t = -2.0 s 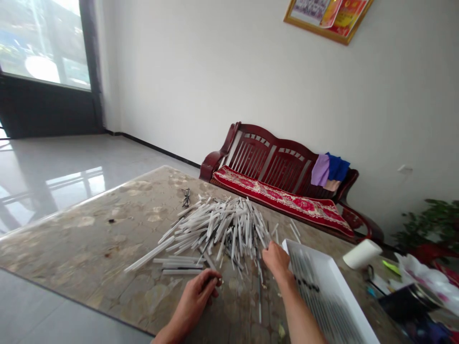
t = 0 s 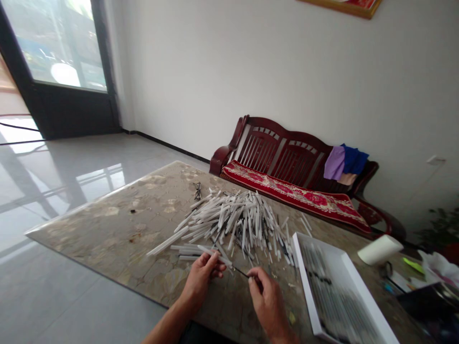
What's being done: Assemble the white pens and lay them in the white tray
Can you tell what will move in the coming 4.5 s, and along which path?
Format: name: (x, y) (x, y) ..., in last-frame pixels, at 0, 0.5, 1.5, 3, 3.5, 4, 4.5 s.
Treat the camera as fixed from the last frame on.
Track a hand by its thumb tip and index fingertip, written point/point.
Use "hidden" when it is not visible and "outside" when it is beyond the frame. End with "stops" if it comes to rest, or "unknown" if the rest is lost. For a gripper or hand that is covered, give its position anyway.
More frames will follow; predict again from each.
translucent white pen barrel: (214, 256) (220, 261) (217, 258) (220, 260) (222, 262) (224, 265) (227, 267)
small pen tip: hidden hidden (274, 235) (239, 268) (241, 269) (242, 275) (241, 278)
left hand: (220, 254)/(220, 257) (228, 262)/(227, 267) (222, 258)/(222, 258) (227, 261)/(225, 260) (229, 263)/(226, 263) (232, 266)/(229, 267) (232, 266)/(229, 268)
right hand: (251, 278)/(245, 279) (244, 258)/(236, 240) (274, 236)/(270, 235) (241, 267)/(237, 271) (243, 266)/(239, 274) (244, 270)/(238, 286) (242, 274)/(238, 285)

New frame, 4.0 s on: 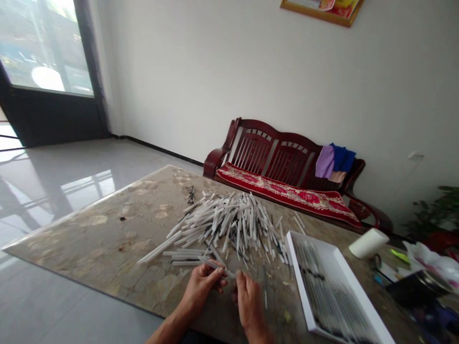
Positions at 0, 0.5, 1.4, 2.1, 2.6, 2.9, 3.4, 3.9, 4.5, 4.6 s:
translucent white pen barrel: (218, 268) (221, 269) (236, 273) (222, 256) (218, 254) (220, 254) (221, 258) (225, 257) (333, 268) (333, 268)
clear pen cap: hidden hidden hidden hidden (259, 250) (245, 256) (242, 262) (243, 260) hidden hidden
left hand: (226, 268)/(223, 269) (226, 268)/(223, 270) (233, 273)/(240, 269) (225, 255)/(222, 254) (222, 252)/(216, 253) (222, 253)/(217, 253) (225, 256)/(221, 257) (227, 260)/(224, 259) (236, 275)/(236, 271) (236, 275)/(237, 273)

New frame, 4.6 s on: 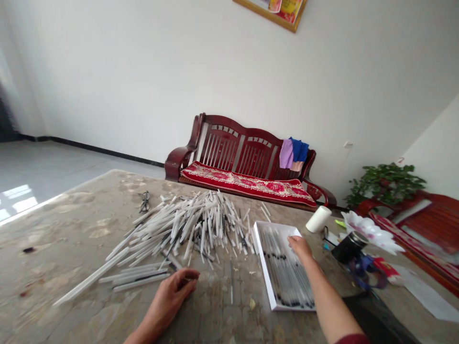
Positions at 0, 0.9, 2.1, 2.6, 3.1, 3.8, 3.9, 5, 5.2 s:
translucent white pen barrel: hidden hidden (169, 263) (171, 262) (172, 264) (181, 269) stops
thin dark pen refill: (232, 284) (232, 284) (230, 288) (213, 265) (200, 273) hidden hidden hidden hidden
left hand: (197, 281)/(199, 279) (196, 277)/(198, 277) (178, 262)/(181, 261) (178, 259)/(178, 260) (178, 260)/(179, 261) (187, 266)/(187, 269) (184, 264)/(182, 264) stops
right hand: (289, 236)/(288, 242) (250, 230)/(248, 231) (231, 271)/(231, 274) (223, 271)/(218, 271) (212, 277)/(206, 278) (211, 252)/(202, 242) (222, 243)/(215, 240) (205, 266)/(207, 267) (203, 268)/(205, 264)

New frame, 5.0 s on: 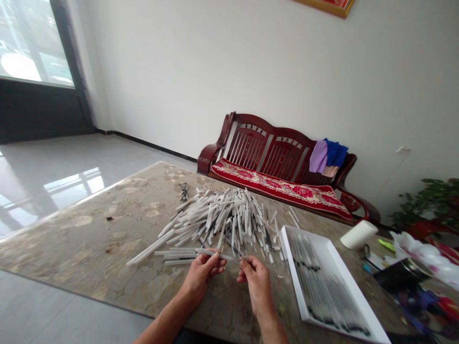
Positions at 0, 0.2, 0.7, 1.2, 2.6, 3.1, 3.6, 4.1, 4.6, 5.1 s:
translucent white pen barrel: (215, 254) (216, 255) (217, 257) (219, 260) (219, 261) (221, 263) (225, 266) (228, 251) (243, 265) (244, 271)
small pen tip: (241, 259) (238, 259) (235, 261) (236, 268) hidden hidden hidden hidden hidden hidden
clear pen cap: hidden hidden hidden hidden hidden hidden hidden (273, 254) (259, 261) (255, 268)
left hand: (221, 254)/(219, 253) (221, 254)/(219, 253) (223, 255)/(220, 255) (225, 259)/(222, 259) (231, 264)/(227, 264) (233, 266)/(228, 267) (231, 263)/(229, 269) (227, 261)/(232, 264) (233, 271)/(238, 270) (235, 275)/(241, 274)
right hand: (240, 260)/(239, 261) (237, 261)/(238, 258) (237, 263)/(236, 263) (238, 263)/(235, 274) (241, 270)/(236, 287) (242, 273)/(234, 294) (244, 271)/(236, 290) (276, 259)/(275, 258) (265, 261)/(259, 260) (261, 267)/(252, 267)

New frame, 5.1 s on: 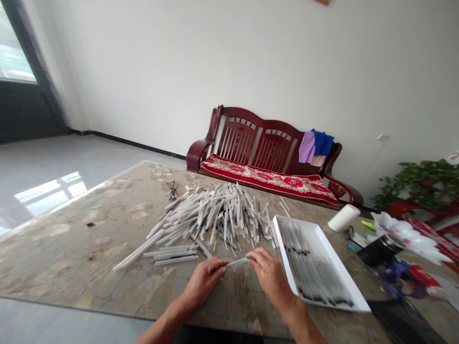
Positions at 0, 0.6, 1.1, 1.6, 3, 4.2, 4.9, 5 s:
translucent white pen barrel: (235, 263) (235, 268) (247, 258) hidden hidden hidden hidden hidden
clear pen cap: (246, 259) (245, 267) (264, 250) hidden hidden hidden hidden hidden
translucent white pen barrel: hidden hidden hidden hidden hidden (214, 267) (206, 250) (206, 250)
left hand: (227, 268)/(233, 266) (225, 270)/(231, 270) (227, 268)/(233, 266) (227, 268)/(231, 267) (221, 260)/(226, 263) (219, 263)/(225, 257) (212, 249)/(209, 249) (212, 250)/(209, 249)
right hand: (251, 258)/(243, 259) (242, 262)/(242, 267) (256, 253)/(252, 254) unknown

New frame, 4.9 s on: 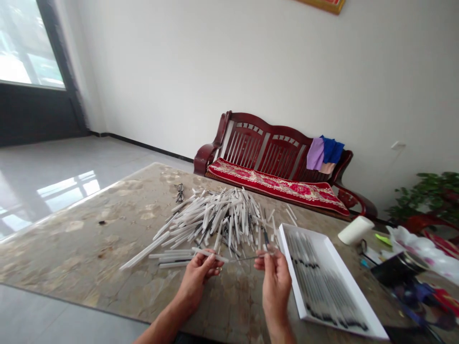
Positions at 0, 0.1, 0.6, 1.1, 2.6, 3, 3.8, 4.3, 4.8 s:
translucent white pen barrel: (211, 255) (211, 255) (210, 254) (212, 256) (203, 252) (206, 253) (214, 259) (217, 263) (218, 264)
thin dark pen refill: (251, 257) (250, 260) (248, 262) (245, 265) hidden hidden hidden hidden hidden
small pen tip: hidden hidden hidden hidden (232, 237) (228, 251) (235, 262) (236, 268) (235, 272)
left hand: (217, 255)/(214, 254) (217, 255)/(214, 254) (217, 256)/(213, 254) (219, 257)/(215, 257) (210, 251)/(207, 249) (213, 253)/(210, 250) (221, 259)/(218, 259) (223, 262)/(219, 262) (223, 262)/(220, 263)
right hand: (268, 253)/(266, 247) (269, 258)/(266, 254) (269, 263)/(265, 261) (265, 270)/(262, 266) (230, 239)/(227, 237) (230, 253)/(228, 251) (237, 263)/(232, 266) (237, 263)/(234, 275) (235, 271)/(234, 283)

